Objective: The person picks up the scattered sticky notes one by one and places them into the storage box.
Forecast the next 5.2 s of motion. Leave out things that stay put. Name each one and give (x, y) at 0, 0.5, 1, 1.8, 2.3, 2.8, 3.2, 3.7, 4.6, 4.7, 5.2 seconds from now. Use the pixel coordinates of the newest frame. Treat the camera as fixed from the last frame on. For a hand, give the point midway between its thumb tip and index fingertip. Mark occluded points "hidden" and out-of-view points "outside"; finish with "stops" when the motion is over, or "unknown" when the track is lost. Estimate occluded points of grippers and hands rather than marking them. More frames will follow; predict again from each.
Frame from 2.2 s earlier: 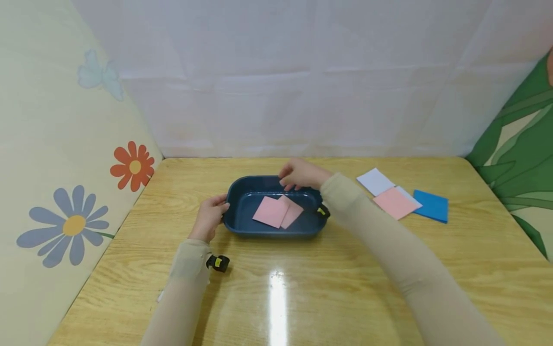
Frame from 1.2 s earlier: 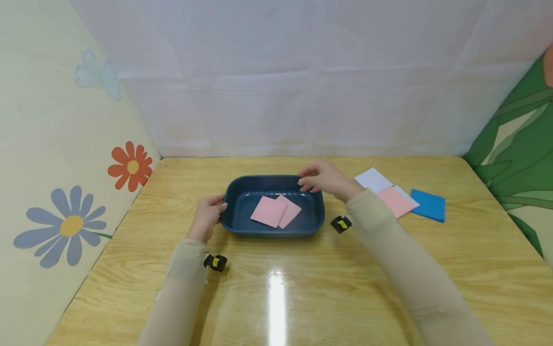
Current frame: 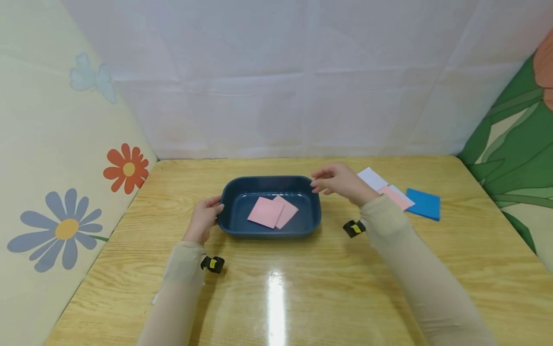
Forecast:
right hand: (314, 180) (323, 181) (328, 182) (339, 182) (343, 184) (348, 186) (350, 186) (356, 188) (367, 190) (368, 190) (372, 193)

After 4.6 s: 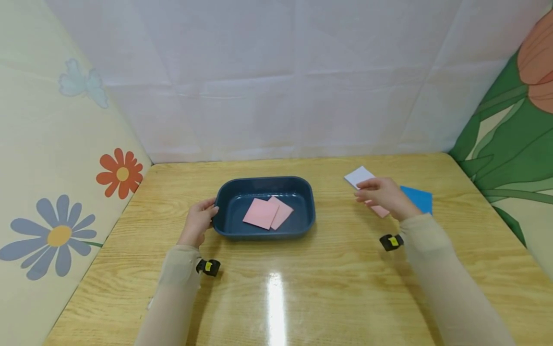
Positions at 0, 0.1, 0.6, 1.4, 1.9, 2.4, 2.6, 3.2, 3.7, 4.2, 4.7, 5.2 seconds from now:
right hand: (360, 189) (361, 189) (366, 192) (372, 194) (378, 193) (385, 192) (387, 192) (390, 192) (387, 194) (383, 202) (382, 209) (381, 204)

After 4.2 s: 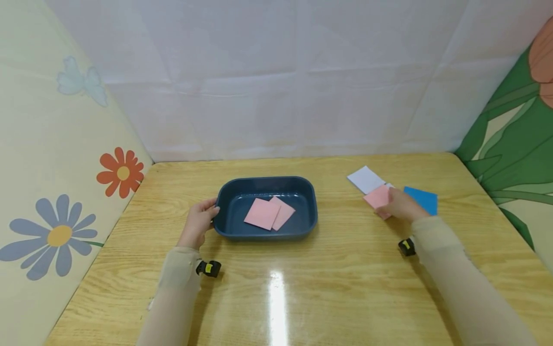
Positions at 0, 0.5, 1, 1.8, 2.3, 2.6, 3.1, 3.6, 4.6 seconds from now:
pink sticky note pad: (384, 201) (383, 200) (383, 200) (381, 200) (381, 202) (380, 201) (376, 196) (370, 195) (355, 188)
right hand: (387, 204) (386, 210) (385, 205) (387, 192) (387, 192) (388, 186) (383, 179) (376, 179) (359, 174)

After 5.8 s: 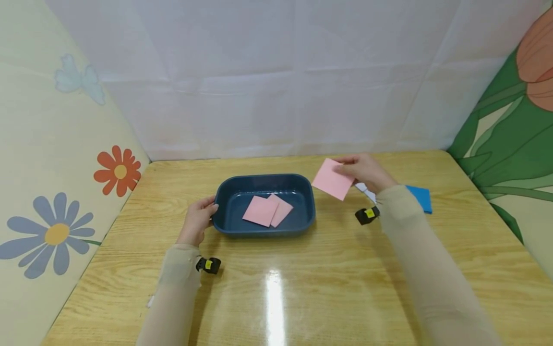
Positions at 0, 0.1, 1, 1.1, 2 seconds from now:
pink sticky note pad: (334, 180) (332, 179) (317, 178) (316, 178) (292, 178)
right hand: (337, 164) (335, 164) (320, 163) (319, 164) (297, 163)

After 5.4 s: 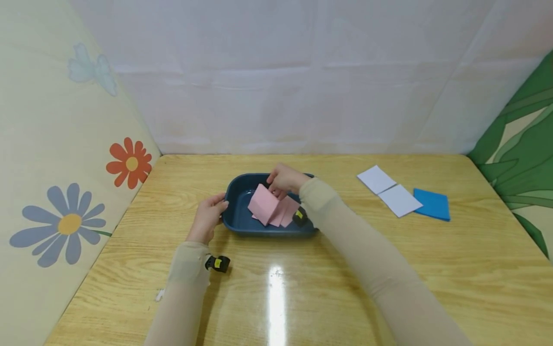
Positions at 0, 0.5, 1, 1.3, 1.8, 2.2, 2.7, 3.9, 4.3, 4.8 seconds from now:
right hand: (270, 186) (280, 181) (293, 173) (303, 170) (319, 169) (330, 171) (340, 171) (364, 175) (370, 177) unknown

